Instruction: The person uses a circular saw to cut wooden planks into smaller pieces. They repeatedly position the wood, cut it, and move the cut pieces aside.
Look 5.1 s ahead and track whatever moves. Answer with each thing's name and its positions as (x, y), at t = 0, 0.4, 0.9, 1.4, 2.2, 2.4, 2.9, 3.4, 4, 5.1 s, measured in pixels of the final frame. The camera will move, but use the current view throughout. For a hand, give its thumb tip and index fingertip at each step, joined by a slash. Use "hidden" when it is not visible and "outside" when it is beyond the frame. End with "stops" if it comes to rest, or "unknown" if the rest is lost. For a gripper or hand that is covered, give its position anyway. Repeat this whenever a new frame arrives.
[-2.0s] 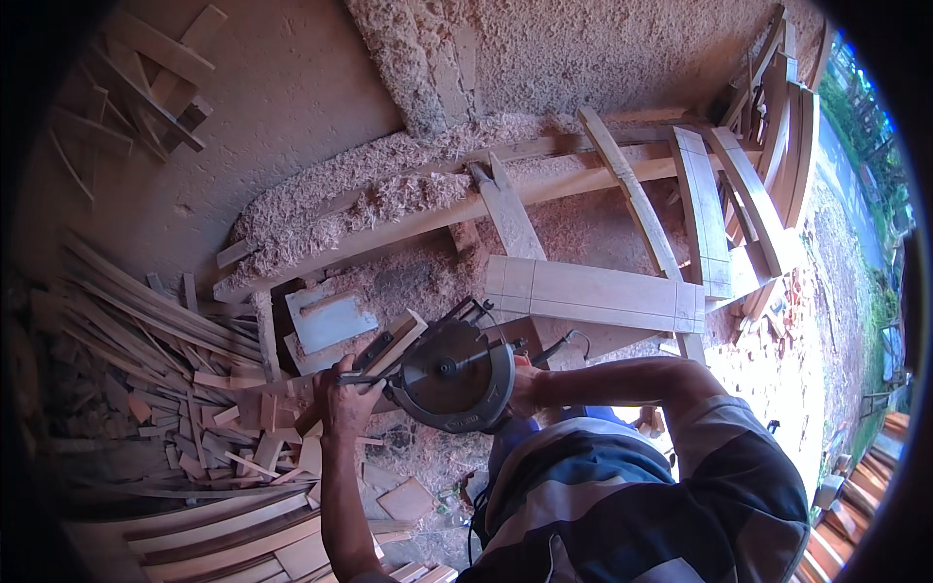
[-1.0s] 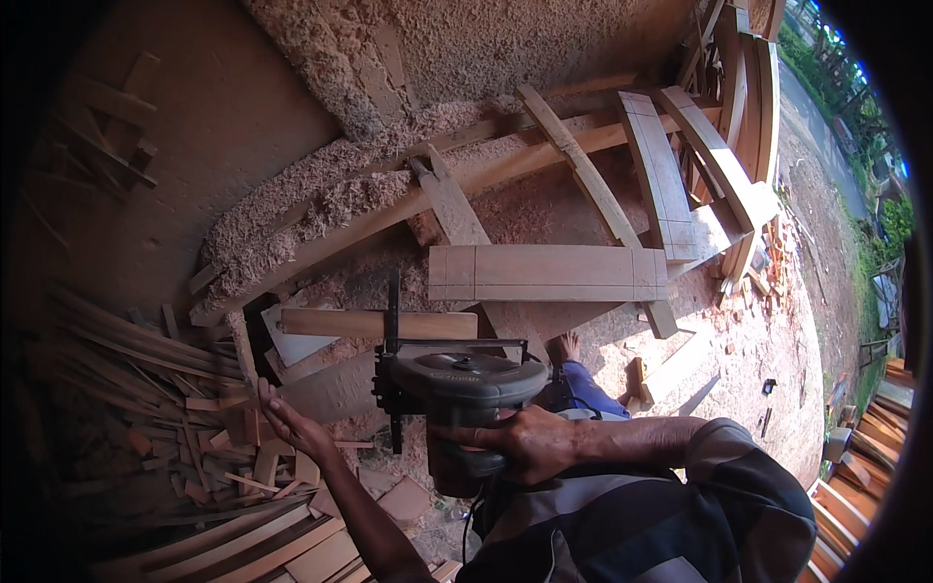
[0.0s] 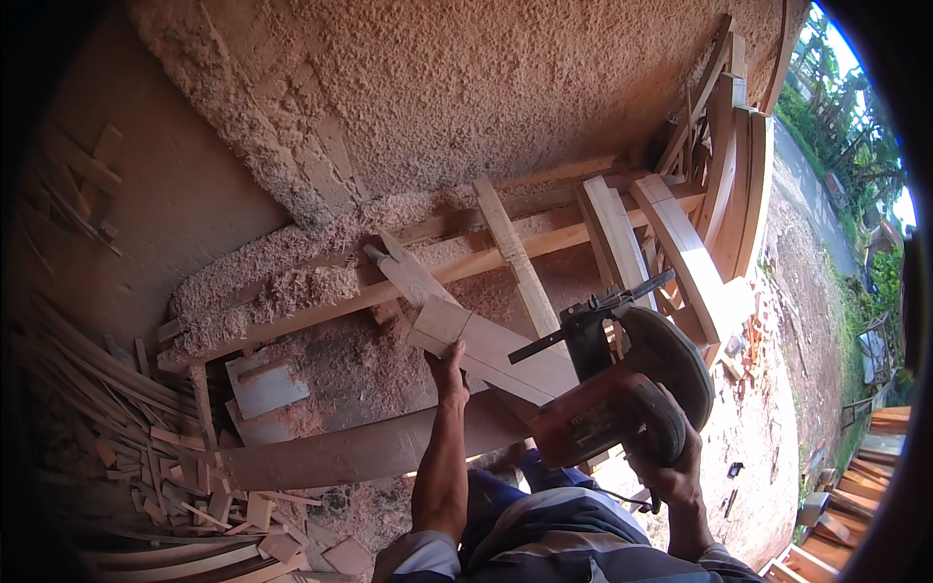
circular saw with guide fence: (627, 386) (638, 378) (623, 407) (671, 406) (455, 497) (393, 491) (331, 492) (358, 485) outside (374, 531)
wide wooden plank with pencil lines: (503, 360) (541, 340) (545, 335) (586, 336) (332, 481) (304, 499) (283, 498) (289, 504) outside (601, 479)
narrow wooden rail with notched end: (426, 287) (503, 250) (413, 340) (413, 340) (413, 340) (413, 340) (413, 340) (413, 340) hidden hidden
left hand: (461, 342)/(434, 331) (512, 311)/(495, 309) (534, 327)/(507, 336) (597, 346)/(577, 353) (294, 450)/(288, 451) (275, 471)/(264, 483) (299, 462)/(280, 489) (327, 481)/(298, 497) outside (594, 522)/(585, 504)
right hand: (633, 464)/(649, 391) (644, 457)/(660, 389) (648, 460)/(655, 392) (686, 457)/(691, 404) (576, 495)/(566, 407) (511, 484)/(494, 426) (431, 479)/(405, 439) (448, 468)/(404, 432) (399, 564)/(359, 550) (396, 531)/(386, 539)

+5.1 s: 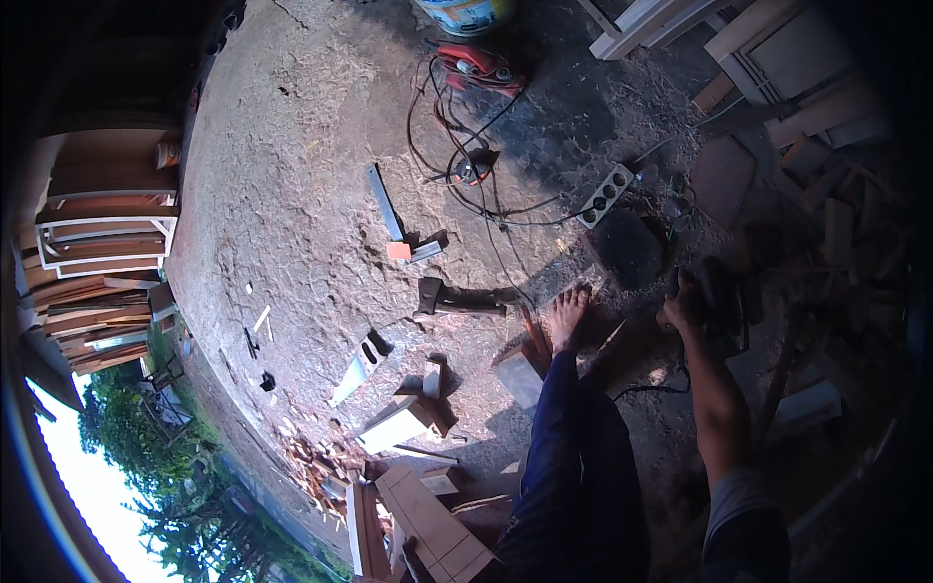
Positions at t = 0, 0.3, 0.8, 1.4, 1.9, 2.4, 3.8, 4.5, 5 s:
circular saw with guide fence: (707, 306) (680, 286) (643, 252) (640, 274) stops
wide wooden plank with pencil lines: (433, 528) (442, 529) (447, 520) (473, 518) (446, 536) (456, 518) (312, 541) (311, 554) outside
wooden block marking gauge: (433, 379) (433, 379) (433, 379) (433, 379) (433, 379) (433, 379) (350, 542) outside outside
left hand: (416, 518)/(435, 508) (430, 523)/(450, 514) (443, 525)/(462, 516) (453, 534)/(472, 518) (434, 534)/(442, 502) (460, 542)/(470, 522) (327, 564)/(314, 530) outside/(293, 525) outside/(331, 566)
right hand: (670, 294)/(681, 266) (649, 282)/(663, 257) (632, 267)/(640, 246) (575, 348)/(577, 326) outside/(489, 533) (470, 465)/(466, 450) outside/(320, 561) outside outside

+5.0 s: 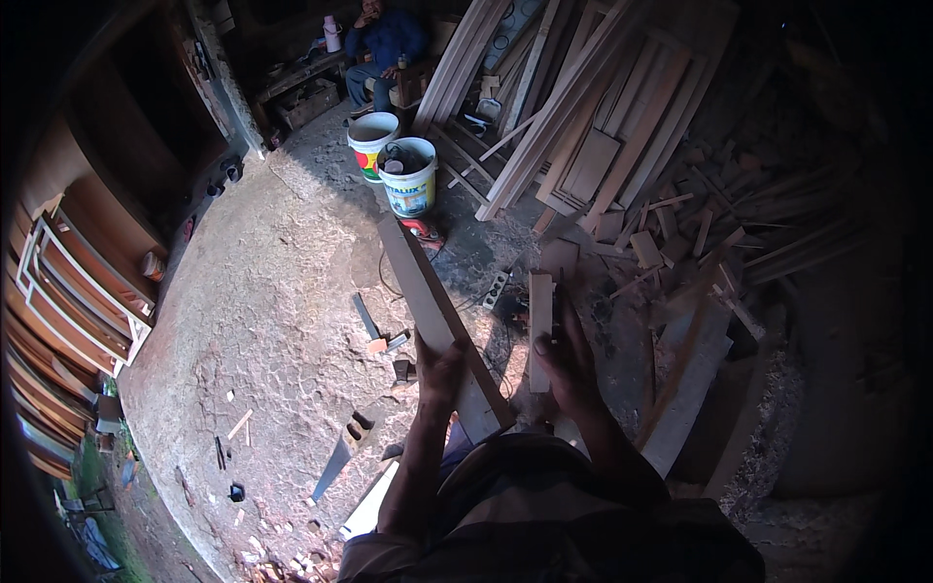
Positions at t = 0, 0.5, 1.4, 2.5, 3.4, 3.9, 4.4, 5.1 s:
wide wooden plank with pencil lines: (443, 328) (481, 312) (488, 340) (469, 365) (433, 438) (396, 474) (388, 428) (405, 423)
wooden block marking gauge: (541, 329) (550, 379) (532, 373) (528, 391) (503, 395) (416, 409) (366, 401) (366, 401)
left hand: (465, 338)/(438, 319) (505, 332)/(469, 301) (515, 349)/(488, 336) (487, 367)/(456, 355) (426, 440)/(418, 444) (378, 459)/(386, 468) (392, 420)/(394, 433) (409, 418)/(408, 435)
right hand: (538, 341)/(557, 292) (551, 379)/(545, 350) (536, 382)/(531, 356) (523, 400)/(517, 398) (500, 394)/(502, 399) (435, 396)/(428, 405) (497, 334)/(500, 337) (514, 332)/(515, 326)

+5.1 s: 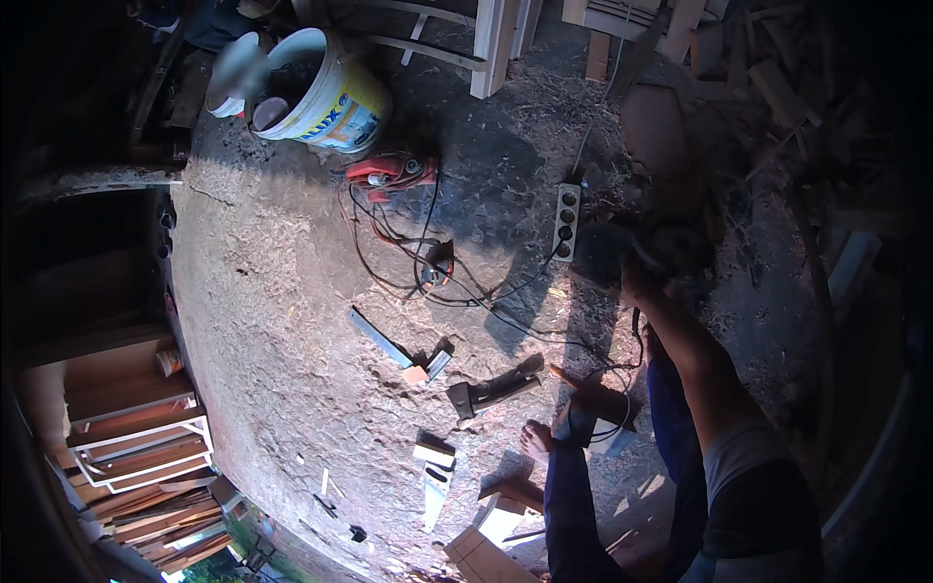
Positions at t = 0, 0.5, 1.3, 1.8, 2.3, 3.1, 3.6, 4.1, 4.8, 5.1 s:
circular saw with guide fence: (634, 255) (776, 423) hidden hidden hidden hidden hidden hidden hidden hidden
wide wooden plank with pencil lines: (484, 560) (489, 580) hidden hidden hidden hidden hidden hidden hidden hidden
left hand: (487, 552)/(496, 542) (470, 580)/(482, 553) unknown
right hand: (613, 276)/(612, 265) (700, 398)/(703, 339) unknown

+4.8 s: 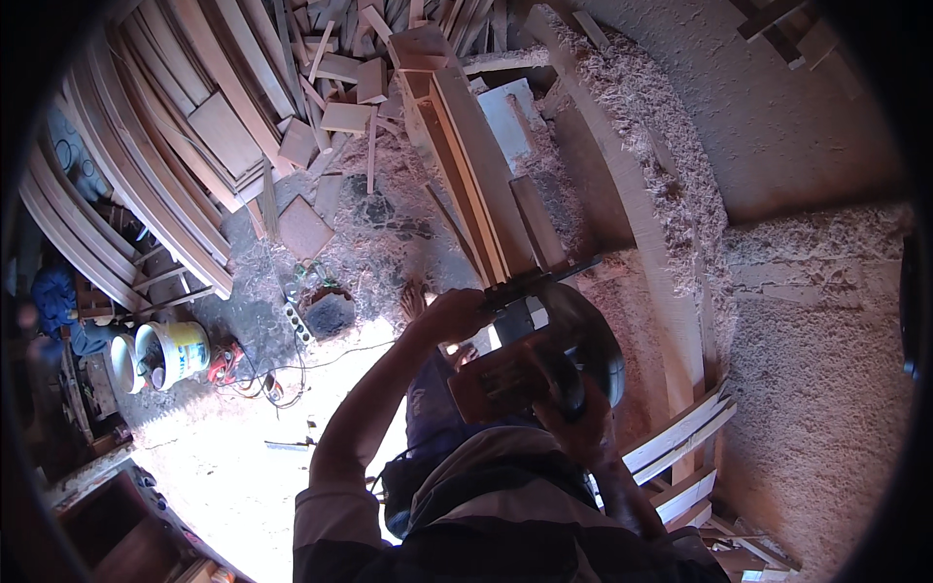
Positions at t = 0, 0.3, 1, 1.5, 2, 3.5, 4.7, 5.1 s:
circular saw with guide fence: (542, 354) (551, 361) (546, 362) (546, 364) (550, 368) (525, 366) (540, 378) (533, 383)
left hand: (496, 316)/(478, 317) (506, 320)/(491, 316) (493, 321)/(484, 318) (485, 321)/(475, 319) (488, 325)/(478, 322) (472, 328)/(463, 317) (470, 327)/(464, 318) (462, 318)/(462, 315)
right hand: (539, 407)/(553, 382) (551, 410)/(566, 388) (546, 405)/(564, 380) (547, 405)/(565, 375) (550, 408)/(570, 379) (522, 413)/(543, 376) (519, 461)/(566, 395) (514, 468)/(573, 403)

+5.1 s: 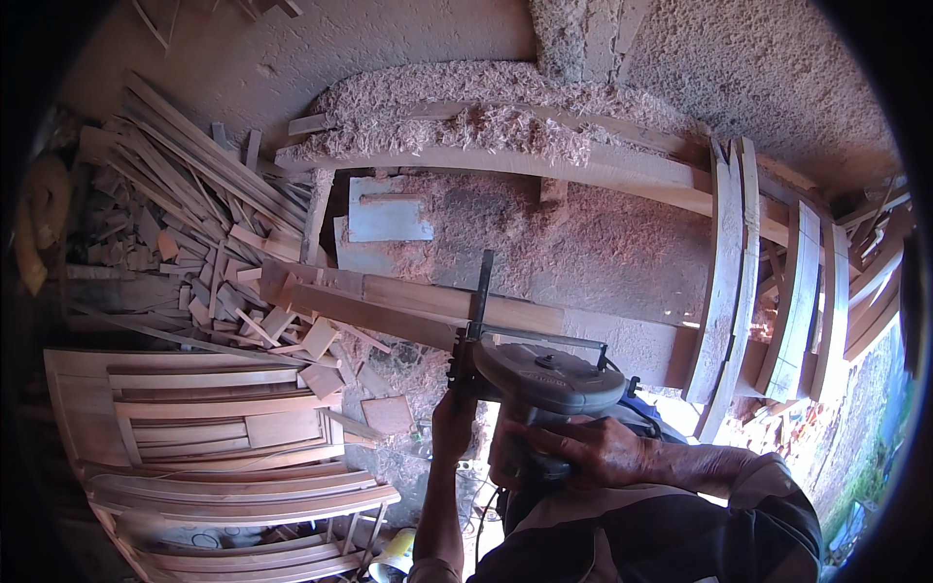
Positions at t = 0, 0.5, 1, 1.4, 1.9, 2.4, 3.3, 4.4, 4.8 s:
circular saw with guide fence: (539, 394) (530, 399) (536, 398) (539, 395) (542, 387) (544, 377) (529, 370) stops
left hand: (470, 398)/(471, 394) (430, 335)/(441, 333) (448, 322)/(459, 324) (451, 323)/(465, 322) (474, 399)/(475, 399) (479, 388)/(472, 383) (486, 378)/(481, 377) stops
right hand: (565, 474)/(522, 425) (558, 473)/(517, 433) (562, 470)/(524, 434) (573, 467)/(528, 432) (571, 462)/(543, 415) (575, 448)/(555, 398) (544, 411)/(543, 380) (556, 408)/(548, 378) (561, 409)/(556, 377)

